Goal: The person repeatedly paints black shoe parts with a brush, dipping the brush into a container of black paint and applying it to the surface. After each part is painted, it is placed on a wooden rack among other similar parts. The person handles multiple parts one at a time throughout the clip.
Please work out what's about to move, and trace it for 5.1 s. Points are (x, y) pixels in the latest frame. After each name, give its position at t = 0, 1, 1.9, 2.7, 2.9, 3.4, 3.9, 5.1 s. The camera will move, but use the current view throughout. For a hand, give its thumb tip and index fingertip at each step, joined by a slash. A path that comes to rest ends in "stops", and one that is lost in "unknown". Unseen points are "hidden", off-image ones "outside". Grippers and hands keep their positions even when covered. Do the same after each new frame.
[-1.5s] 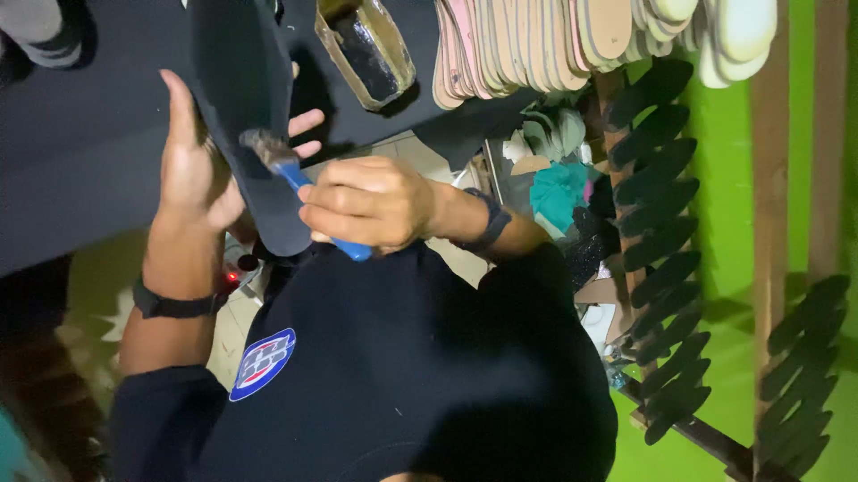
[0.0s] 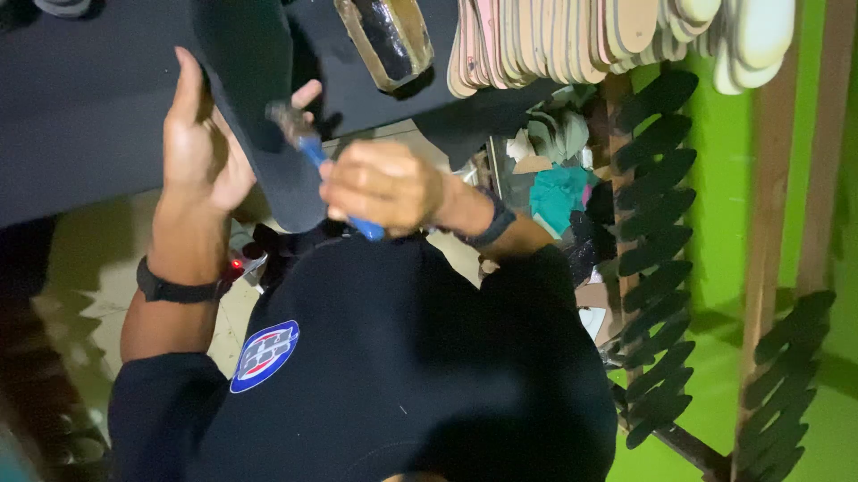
blue-handled brush: (322, 166) (335, 231) (327, 187) (305, 188) (317, 100) (191, 183) outside outside
black insole: (261, 91) (259, 96) (265, 71) (227, 58) (226, 59) (100, 18) outside outside
left hand: (172, 52)/(268, 36) (176, 58)/(282, 43) (198, 57)/(281, 28) (149, 27)/outside (146, 17)/outside outside outside outside
right hand: (333, 204)/(332, 188) (348, 248)/(343, 235) (347, 190)/(335, 178) (332, 198)/(323, 183) (340, 117)/(334, 92) (219, 217)/(209, 190) outside outside

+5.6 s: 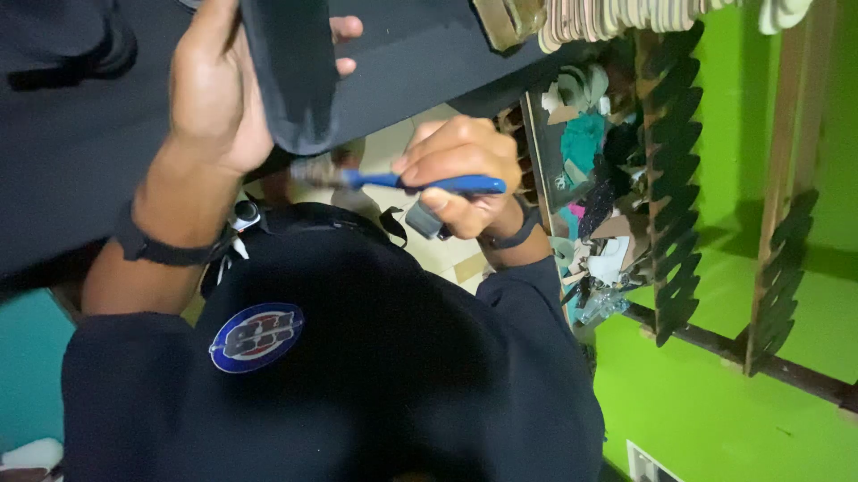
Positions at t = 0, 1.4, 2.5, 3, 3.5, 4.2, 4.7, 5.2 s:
blue-handled brush: (395, 181) (375, 184) (395, 142) (455, 131) outside (567, 15) (567, 15) hidden
black insole: (288, 29) (283, 30) (306, 22) outside outside (401, 49) (572, 113) (645, 196)
left hand: outside/(295, 13) outside outside outside outside (369, 45)/(360, 13) (539, 114)/(537, 101) (634, 185)/(618, 179)
right hand: (430, 190)/(417, 173) (387, 221)/(392, 200) (415, 165)/(418, 144) (467, 146)/(469, 130) (576, 21)/(585, 4) (564, 84)/(592, 45) (589, 220)/(597, 210) (618, 279)/(621, 271)

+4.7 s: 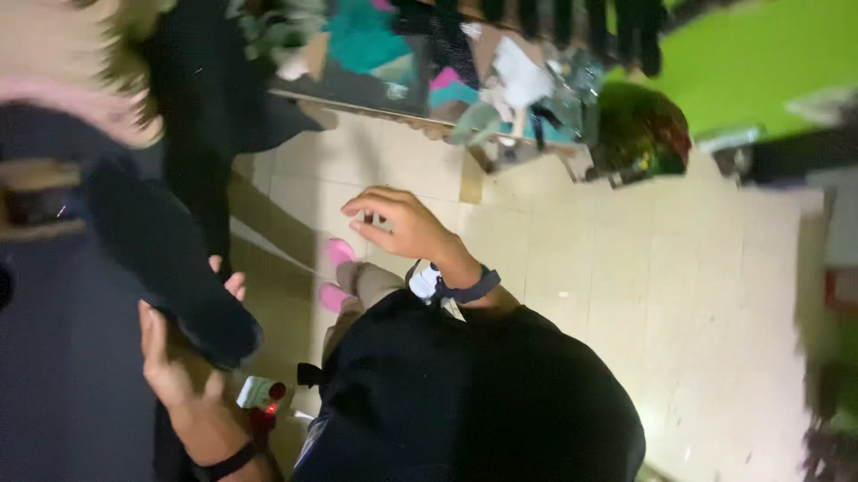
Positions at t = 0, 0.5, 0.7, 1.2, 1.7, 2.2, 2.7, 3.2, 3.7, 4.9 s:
black insole: (168, 261) (338, 152) (381, 95) outside outside outside outside outside outside outside
left hand: (147, 311)/(163, 263) (326, 168)/(336, 148) (378, 108)/(386, 94) outside outside outside outside outside outside outside
right hand: (354, 225)/(346, 211) (461, 199)/(456, 187) (503, 162)/(498, 148) (508, 97)/(531, 40) outside outside outside outside outside (234, 346)/(223, 349)

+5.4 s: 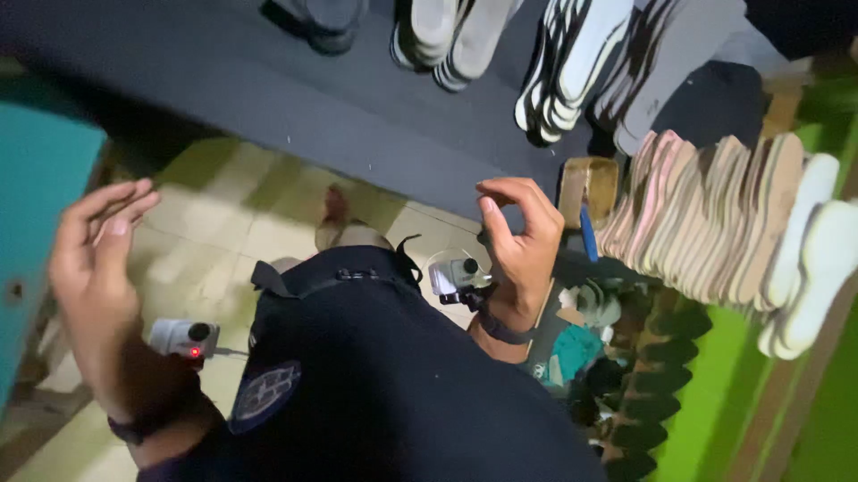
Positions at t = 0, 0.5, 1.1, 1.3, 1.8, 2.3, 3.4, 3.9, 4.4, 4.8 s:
blue-handled brush: (587, 225) (587, 225) (587, 225) (587, 225) (587, 225) (587, 225) (609, 242) (647, 263) (552, 263) (639, 233)
black insole: (332, 13) (332, 13) outside outside outside (414, 106) (465, 159) (496, 191) (482, 183) (489, 199)
left hand: (119, 219)/(125, 189) outside outside outside outside (497, 109)/(495, 112) (524, 157)/(530, 185) (566, 181)/(568, 205) (533, 170)/(545, 202) (536, 189)/(545, 227)
right hand: (485, 197)/(488, 185) (402, 28)/(412, 9) outside (307, 3)/outside (326, 48)/outside (511, 232)/(540, 198) (625, 254)/(632, 245) (674, 290)/(679, 277) (552, 294)/(574, 282) (664, 258)/(668, 246)

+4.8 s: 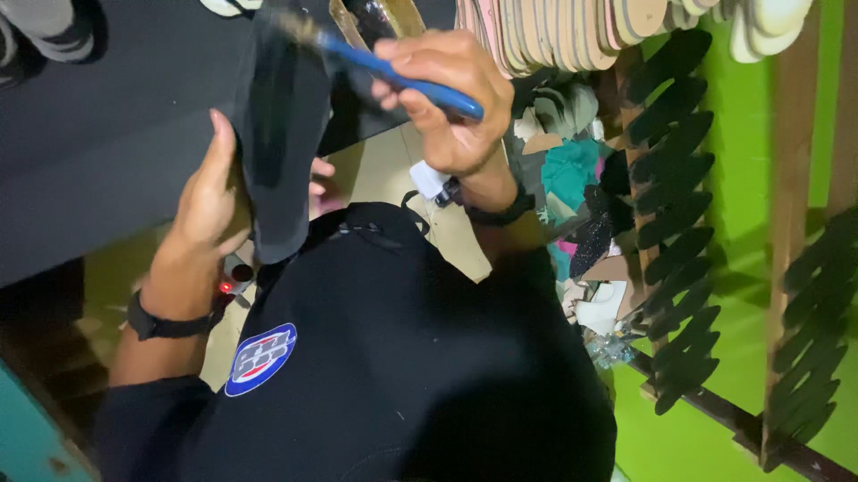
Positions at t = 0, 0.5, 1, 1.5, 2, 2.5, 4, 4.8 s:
blue-handled brush: (375, 64) (338, 169) (293, 143) (337, 79) (349, 70) (323, 188) (321, 192) (329, 193)
black insole: (282, 120) (272, 111) (268, 123) (280, 132) (265, 128) (247, 131) (250, 122) (256, 128)
left hand: (212, 114)/(308, 132) (191, 97)/(299, 106) (199, 104)/(268, 120) (218, 120)/(298, 131) (181, 118)/(290, 130) (161, 113)/(270, 111) (164, 93)/(265, 82) (170, 95)/(267, 77)
right hand: (404, 90)/(396, 66) (362, 184)/(357, 166) (302, 192)/(307, 174) (331, 109)/(334, 87) (377, 95)/(370, 71) (338, 205)/(337, 186) (330, 227)/(328, 209) (340, 213)/(339, 197)

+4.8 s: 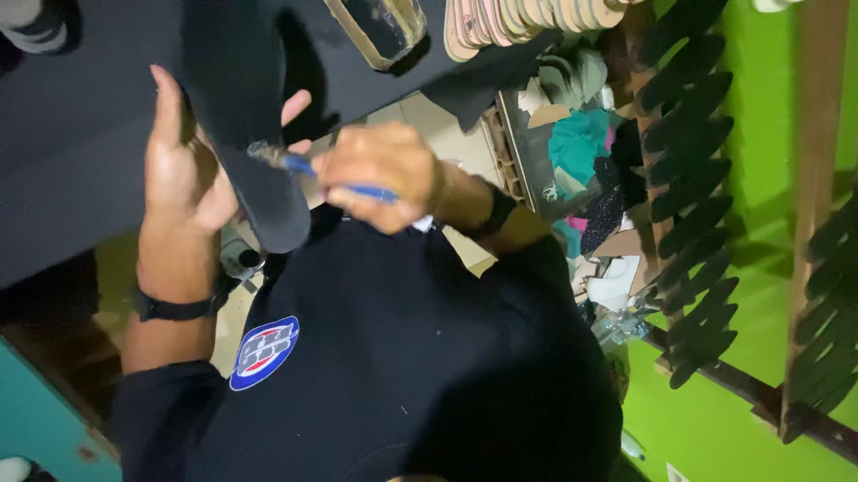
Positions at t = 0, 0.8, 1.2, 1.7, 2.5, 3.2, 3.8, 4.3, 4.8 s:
blue-handled brush: (322, 173) (323, 113) (271, 222) (278, 108) (263, 235) (304, 276) (291, 287) (229, 327) (125, 424)
black insole: (241, 107) (261, 109) (229, 110) (244, 131) (226, 132) (222, 133) (203, 141) (121, 197) (12, 276)
left hand: (146, 74)/(248, 50) (197, 86)/(282, 68) (149, 87)/(236, 66) (175, 108)/(249, 84) (166, 126)/(204, 88) (154, 123)/(182, 80) (135, 141)/(158, 84) (23, 183)/(92, 146) outside
right hand: (333, 193)/(329, 175) (353, 128)/(338, 109) (291, 262)/(285, 246) (291, 129)/(285, 109) (284, 277)/(282, 265) (323, 308)/(320, 296) (312, 316)/(305, 304) (253, 351)/(245, 340) (155, 449)/(146, 436)

